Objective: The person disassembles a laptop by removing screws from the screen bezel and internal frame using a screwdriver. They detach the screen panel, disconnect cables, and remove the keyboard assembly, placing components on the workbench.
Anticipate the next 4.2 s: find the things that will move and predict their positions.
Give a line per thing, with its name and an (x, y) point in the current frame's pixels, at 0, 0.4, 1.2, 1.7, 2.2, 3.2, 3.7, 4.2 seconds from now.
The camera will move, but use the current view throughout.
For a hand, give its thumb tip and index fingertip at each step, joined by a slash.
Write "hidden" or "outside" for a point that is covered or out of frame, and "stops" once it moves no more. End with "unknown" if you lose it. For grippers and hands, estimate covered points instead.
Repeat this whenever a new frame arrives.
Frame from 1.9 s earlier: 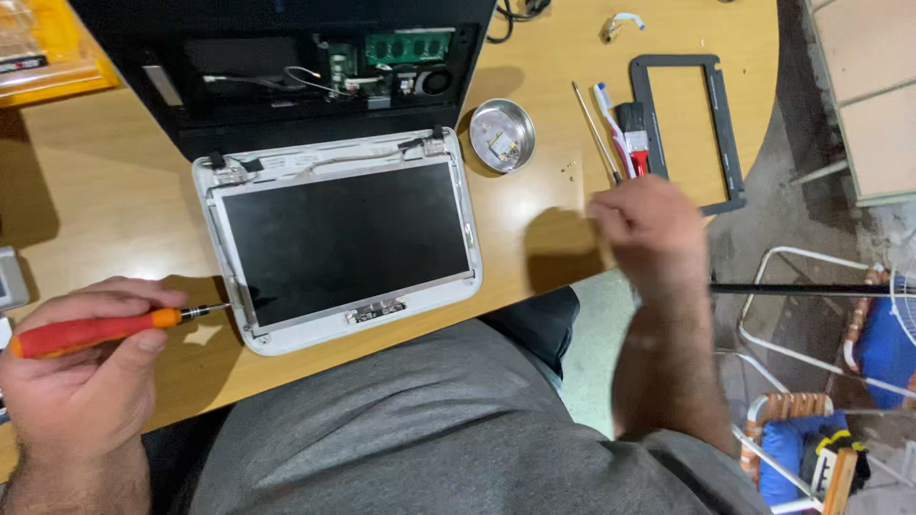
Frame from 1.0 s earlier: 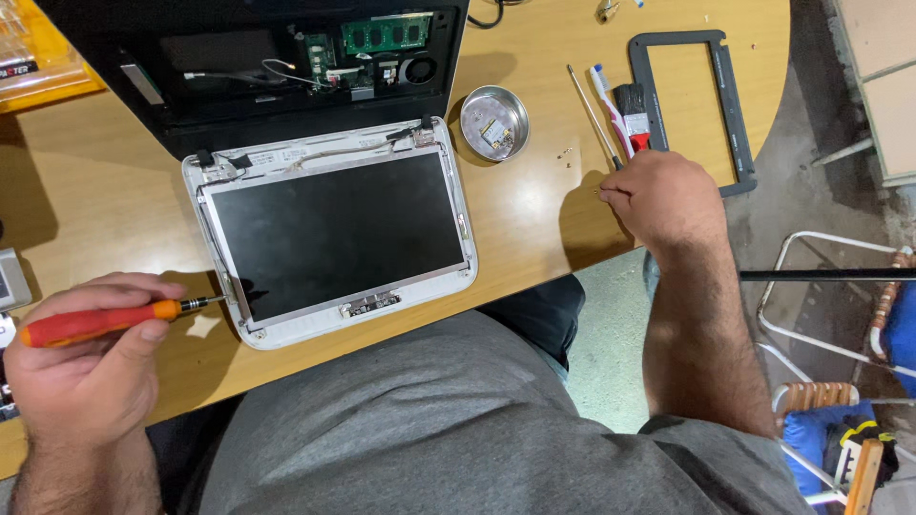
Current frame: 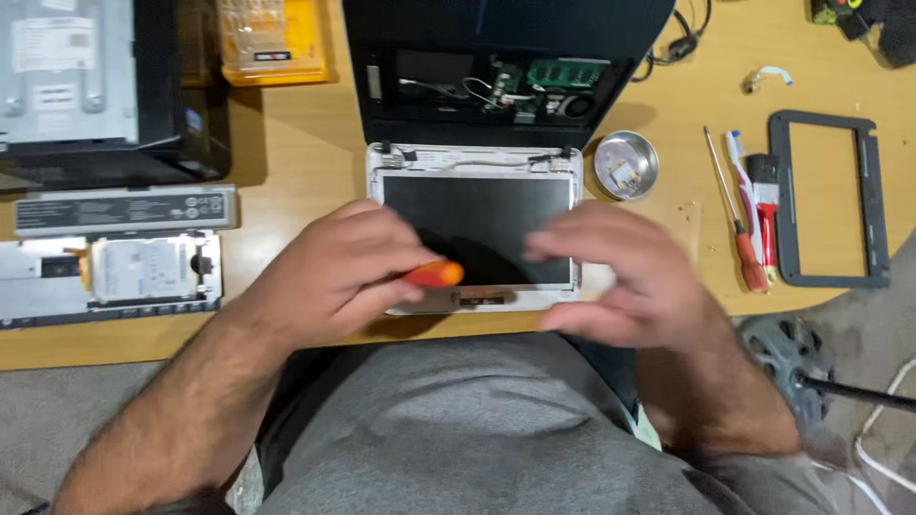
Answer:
red and orange precision screwdriver: (432, 275) (378, 166) (379, 160) (379, 166) (366, 174) (369, 157) (377, 165) (373, 157)
left hand: (421, 288)/(443, 265) (385, 183)/(372, 157) (363, 185)/(362, 172) (368, 190)/(371, 174) (374, 188)/(373, 160) (364, 162)/(372, 153) (386, 176)/(371, 162) (373, 171)/(376, 161)
right hand: (539, 332)/(534, 247) (371, 183)/(362, 155) (372, 165)/(364, 136) (364, 162)/(358, 134) (355, 161)/(332, 158) (377, 142)/(349, 134) (367, 175)/(349, 141) (377, 143)/(348, 135)

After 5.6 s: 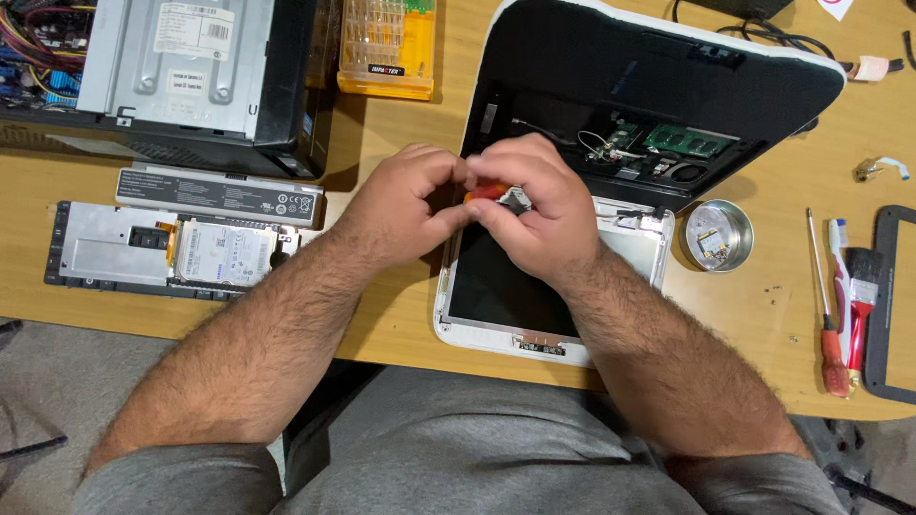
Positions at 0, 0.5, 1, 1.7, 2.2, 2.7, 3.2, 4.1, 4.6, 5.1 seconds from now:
red and orange precision screwdriver: (485, 192) (517, 182) (517, 184) hidden hidden hidden hidden hidden (643, 324) (656, 318)
left hand: (477, 205)/(471, 189) (447, 211)/(456, 186) (463, 208)/(464, 199) (478, 243)/(473, 229) (477, 237)/(474, 222) (466, 220)/(469, 211) (470, 222)/(471, 216) (477, 303)/(503, 238) (472, 311)/(501, 228) (455, 321)/(494, 234)
right hand: (465, 205)/(469, 164) (502, 177)/(501, 151) (509, 181)/(513, 159) (477, 229)/(476, 225) (479, 227)/(477, 216) (754, 304)/(738, 322) (836, 352)/(819, 351) (681, 363)/(692, 356) (613, 346)/(615, 331) (653, 340)/(648, 337)

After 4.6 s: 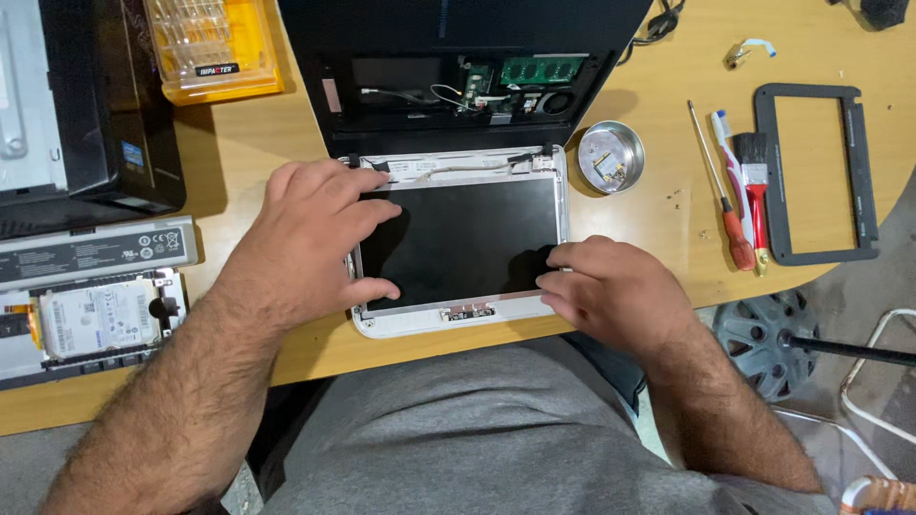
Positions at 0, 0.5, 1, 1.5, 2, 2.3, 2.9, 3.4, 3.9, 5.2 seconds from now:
red and orange precision screwdriver: (561, 267) (571, 259) (582, 259) (594, 260) (606, 260) (620, 264) (609, 271) stops
LCD screen panel: (458, 242) (458, 242) (458, 242) (458, 242) (458, 242) (458, 242) (469, 239) (465, 234) (503, 180) (515, 183)
left hand: (392, 303)/(393, 212) (378, 318)/(390, 221) (373, 329)/(391, 226) (418, 347)/(441, 213) (424, 317)/(439, 208) (432, 320)/(452, 216) (424, 318)/(445, 212) (308, 201)/(384, 154) (404, 208)/(401, 151) (457, 187)/(441, 142)
right hand: (542, 295)/(541, 280) (575, 279)/(570, 278) (563, 289)/(573, 283) (560, 287)/(571, 287) (606, 304)/(600, 314) (617, 293)/(608, 301) (533, 285)/(522, 267) (560, 260)/(544, 253) (602, 203)/(600, 202) (609, 217)/(614, 210)

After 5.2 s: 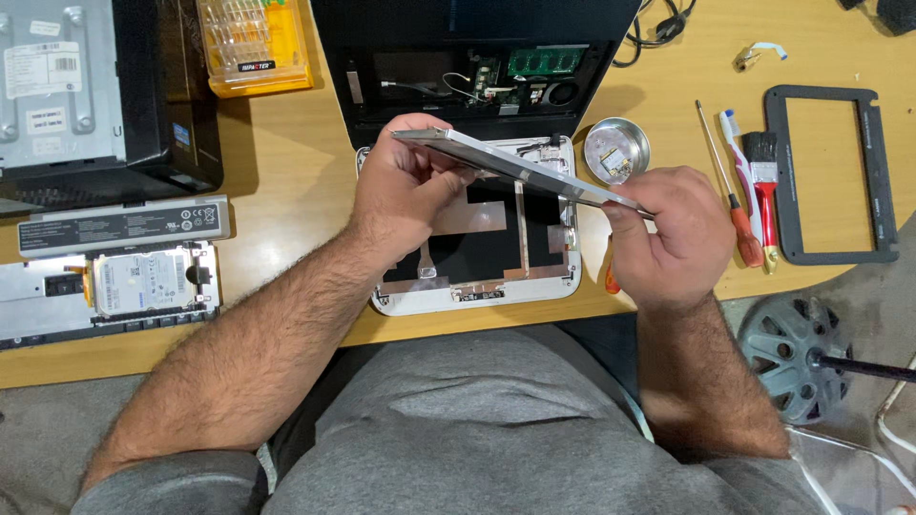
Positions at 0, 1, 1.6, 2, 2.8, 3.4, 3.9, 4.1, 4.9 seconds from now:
LCD screen panel: (522, 172) (507, 172) (515, 169) (582, 139) (892, 164) (835, 169) stops
gray display cable: hidden hidden hidden hidden (506, 183) (505, 173) (499, 173) (503, 174) (486, 123)
left hand: (467, 173)/(453, 132) (470, 164)/(445, 122) (468, 170)/(444, 130) (468, 186)/(461, 147) (483, 209)/(484, 208) (491, 234)/(490, 210) (489, 237)/(488, 213) (493, 229)/(489, 210) outside
right hand: (606, 197)/(612, 191) (590, 202)/(590, 205) (595, 203)/(600, 207) (683, 201)/(697, 209) outside (887, 199)/(884, 212) (895, 194)/outside (627, 297)/(639, 309) (547, 301)/(546, 289)

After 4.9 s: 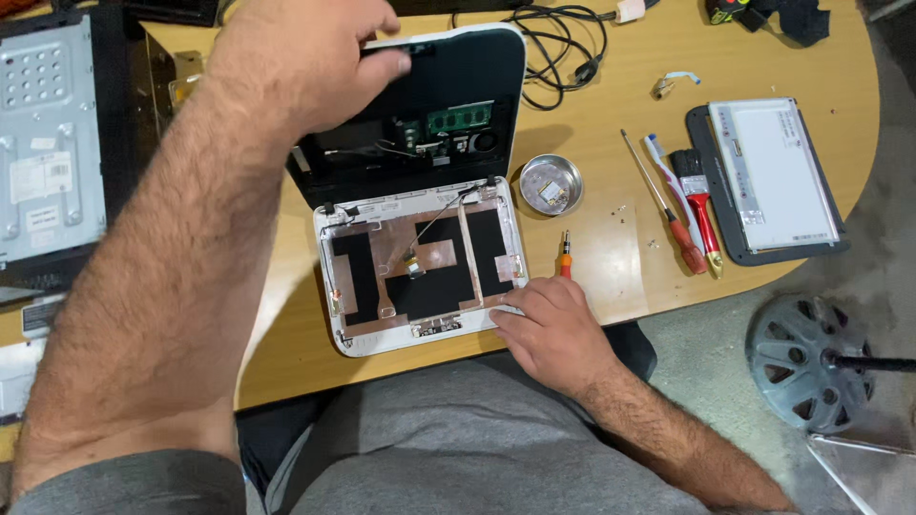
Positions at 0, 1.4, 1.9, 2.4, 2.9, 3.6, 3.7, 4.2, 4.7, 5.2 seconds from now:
red and orange precision screwdriver: (565, 263) (565, 263) (565, 263) (565, 263) (565, 263) (565, 263) (565, 263) (551, 264) (510, 180) (518, 182)
black and white laptop: (409, 195) (393, 166) (399, 194) (402, 195) (394, 193) (382, 208) stops
left hand: (402, 61)/(382, 29) (327, 297)/(308, 273) (382, 336)/(381, 320) (338, 393)/(368, 362) (359, 338)/(335, 293) (304, 273)/(277, 236) (315, 259)/(289, 226) (426, 348)/(437, 293) (420, 356)/(438, 288) (415, 311)/(415, 264)
right hand: (498, 329)/(494, 317) (482, 319)/(490, 241) (483, 290)/(495, 223) (493, 275)/(495, 218) (474, 296)/(479, 230) (591, 281)/(585, 267) (567, 312)/(570, 289) (570, 305)/(564, 283) (552, 207)/(547, 186) (554, 224)/(551, 202)

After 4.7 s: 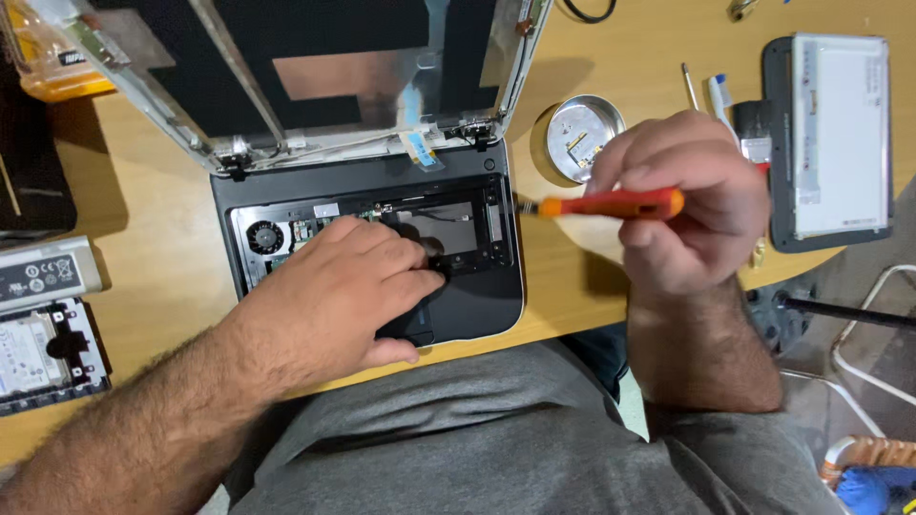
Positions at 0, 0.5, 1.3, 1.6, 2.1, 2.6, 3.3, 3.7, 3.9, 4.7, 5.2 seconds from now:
red and orange precision screwdriver: (601, 205) (603, 176) (511, 216) (517, 216) (525, 233) (513, 237) (510, 245) (496, 242) (500, 246) (513, 250) (512, 251)
left hand: (410, 364)/(434, 281) (409, 330)/(410, 267) (406, 305)/(402, 272) (410, 304)/(406, 273) (409, 314)/(414, 277) (408, 314)/(413, 277) stops
right hand: (633, 223)/(625, 183) (616, 232)/(613, 195) (528, 278)/(524, 262) (529, 292)/(519, 265) (534, 284)/(515, 284) (544, 278)/(526, 270) (538, 311)/(537, 278) (547, 283)/(523, 267) (539, 267)/(527, 270) (531, 310)/(541, 281) (525, 300)/(536, 275)

